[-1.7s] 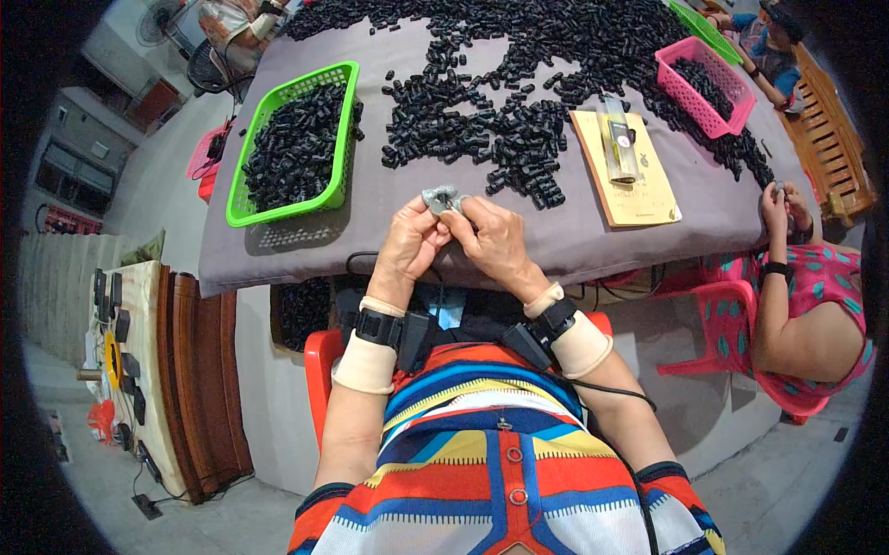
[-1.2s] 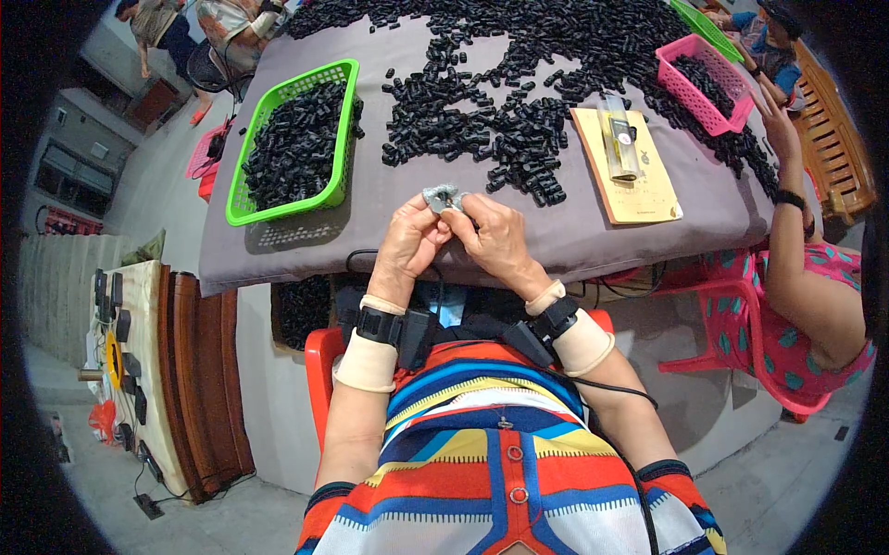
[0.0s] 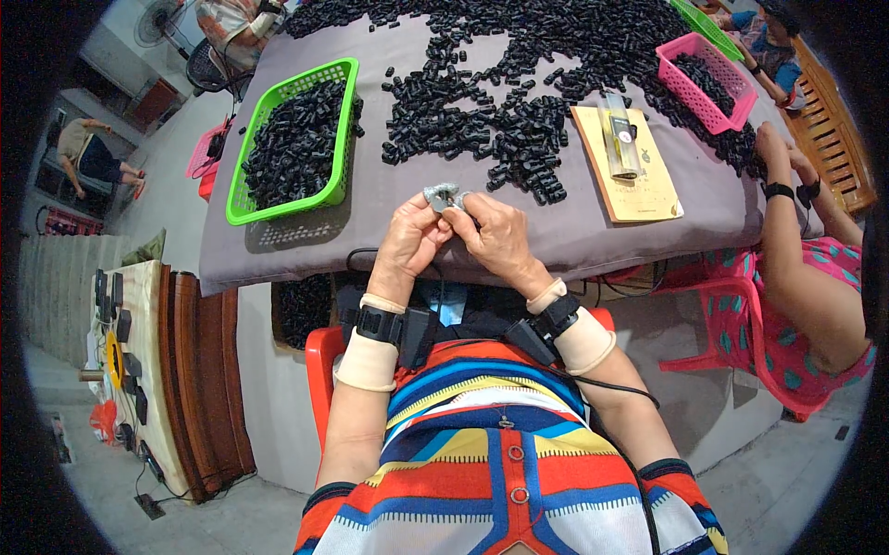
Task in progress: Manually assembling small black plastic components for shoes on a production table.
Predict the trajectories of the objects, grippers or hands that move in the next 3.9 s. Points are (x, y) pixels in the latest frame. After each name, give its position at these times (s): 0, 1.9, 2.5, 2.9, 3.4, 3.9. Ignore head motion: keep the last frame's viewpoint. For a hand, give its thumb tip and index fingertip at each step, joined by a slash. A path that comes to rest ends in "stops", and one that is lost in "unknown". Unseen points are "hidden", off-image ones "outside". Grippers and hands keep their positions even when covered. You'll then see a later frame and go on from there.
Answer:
small metal trimming knife: (453, 204) (497, 170) (451, 209) (450, 209) (448, 208) (455, 200)
small black plastic piece: (444, 196) (463, 194) (446, 197) (444, 196) (444, 197) (445, 206)
left hand: (439, 200)/(447, 191) (459, 192)/(465, 179) (437, 199)/(445, 185) (439, 204)/(446, 187) (441, 205)/(447, 188) (435, 201)/(445, 185)
right hand: (451, 211)/(467, 216) (498, 175)/(504, 197) (458, 214)/(473, 219) unknown

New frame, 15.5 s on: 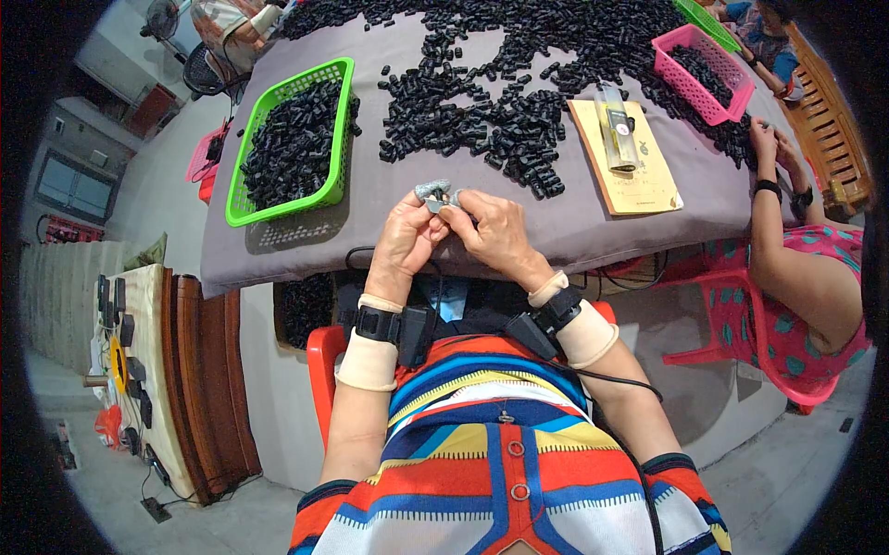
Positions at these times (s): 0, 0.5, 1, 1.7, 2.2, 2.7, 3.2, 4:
small metal trimming knife: (444, 204) (443, 200) (454, 192) (458, 187) (459, 188) (455, 190) (462, 182) (482, 167)
small black plastic piece: (438, 194) (437, 192) (438, 199) (448, 202) (450, 205) (445, 204) (448, 197) (461, 210)
left hand: (433, 199)/(440, 188) (431, 196)/(438, 185) (430, 197)/(437, 184) (441, 198)/(445, 186) (445, 205)/(448, 190) (445, 203)/(451, 191) (443, 199)/(447, 183) (455, 209)/(458, 193)
right hand: (447, 209)/(463, 214) (452, 203)/(467, 210) (460, 198)/(474, 210) (466, 191)/(481, 206) (466, 193)/(482, 207) (463, 194)/(475, 207) (470, 185)/(474, 200) (484, 175)/(486, 190)

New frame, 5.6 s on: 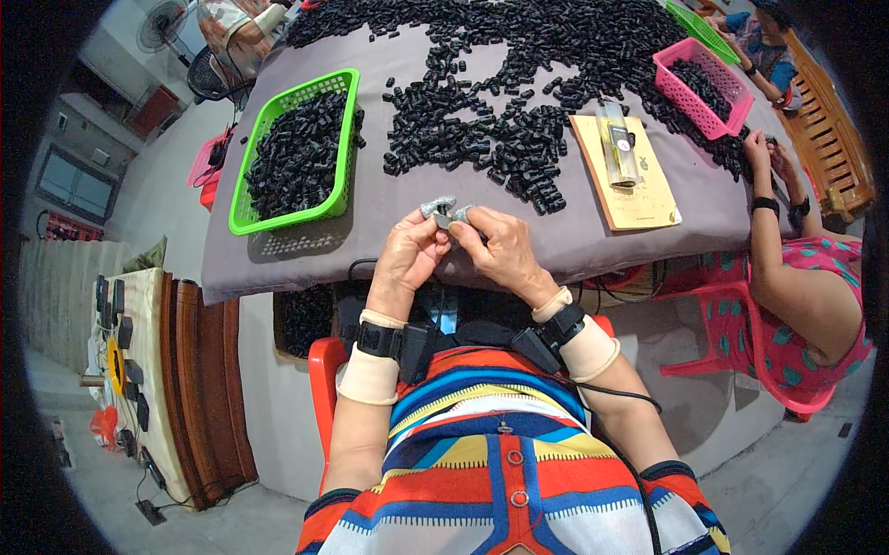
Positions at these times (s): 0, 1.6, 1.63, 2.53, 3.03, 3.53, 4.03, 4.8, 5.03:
small metal trimming knife: (449, 221) (447, 223) (447, 223) (446, 218) (474, 196) (478, 193) (470, 200) (468, 199) (462, 203)
left hand: (434, 214)/(443, 203) (438, 217)/(444, 204) (437, 217)/(444, 205) (439, 217)/(445, 206) (316, 157)/(312, 147) (400, 186)/(406, 176) (400, 179)/(412, 169) (393, 176)/(392, 163) (389, 171)/(386, 158)
right hand: (457, 226)/(469, 229) (453, 228)/(468, 231) (453, 228)/(468, 231) (453, 222)/(468, 227) (477, 202)/(491, 217) (483, 200)/(489, 217) (477, 205)/(489, 220) (473, 206)/(489, 221) (469, 208)/(486, 223)

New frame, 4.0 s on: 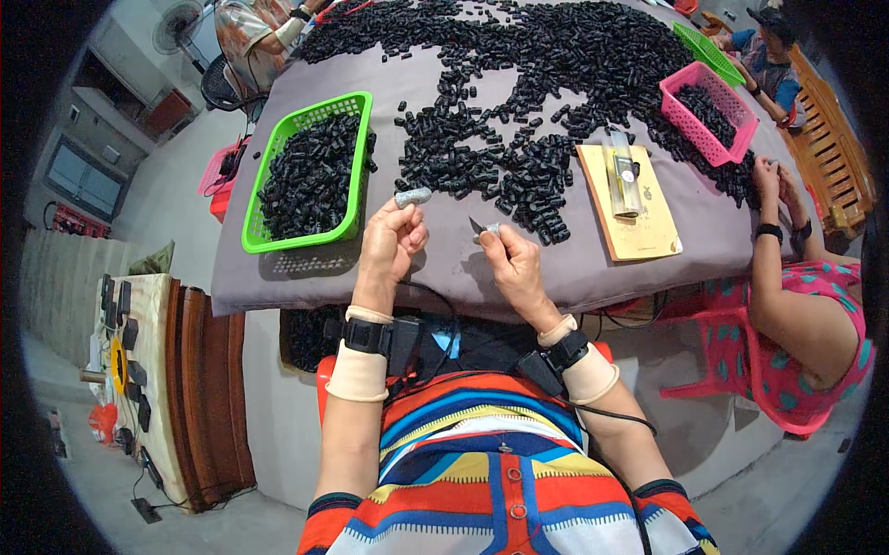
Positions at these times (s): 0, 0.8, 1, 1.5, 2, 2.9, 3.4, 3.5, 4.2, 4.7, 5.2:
small metal trimming knife: (478, 229) (476, 228) (470, 231) (469, 229) (459, 241) (452, 249) (452, 249) (452, 248) (452, 242) (458, 240) (458, 237)
small black plastic piece: hidden hidden (405, 192) (445, 229) (445, 239) stops
left hand: (411, 205)/(422, 196) (404, 201)/(403, 187) (400, 195)/(397, 182) (442, 228)/(446, 216) (437, 239)/(444, 226) (437, 241)/(446, 227) (435, 242)/(445, 231) (435, 241)/(446, 230) (441, 243)/(450, 233) (433, 242)/(440, 222) (437, 239)/(443, 226)
right hand: (484, 234)/(495, 248) (480, 235)/(495, 250) (476, 237)/(492, 251) (476, 236)/(492, 250) (470, 247)/(482, 255) (460, 254)/(474, 260) (458, 254)/(471, 258) unknown

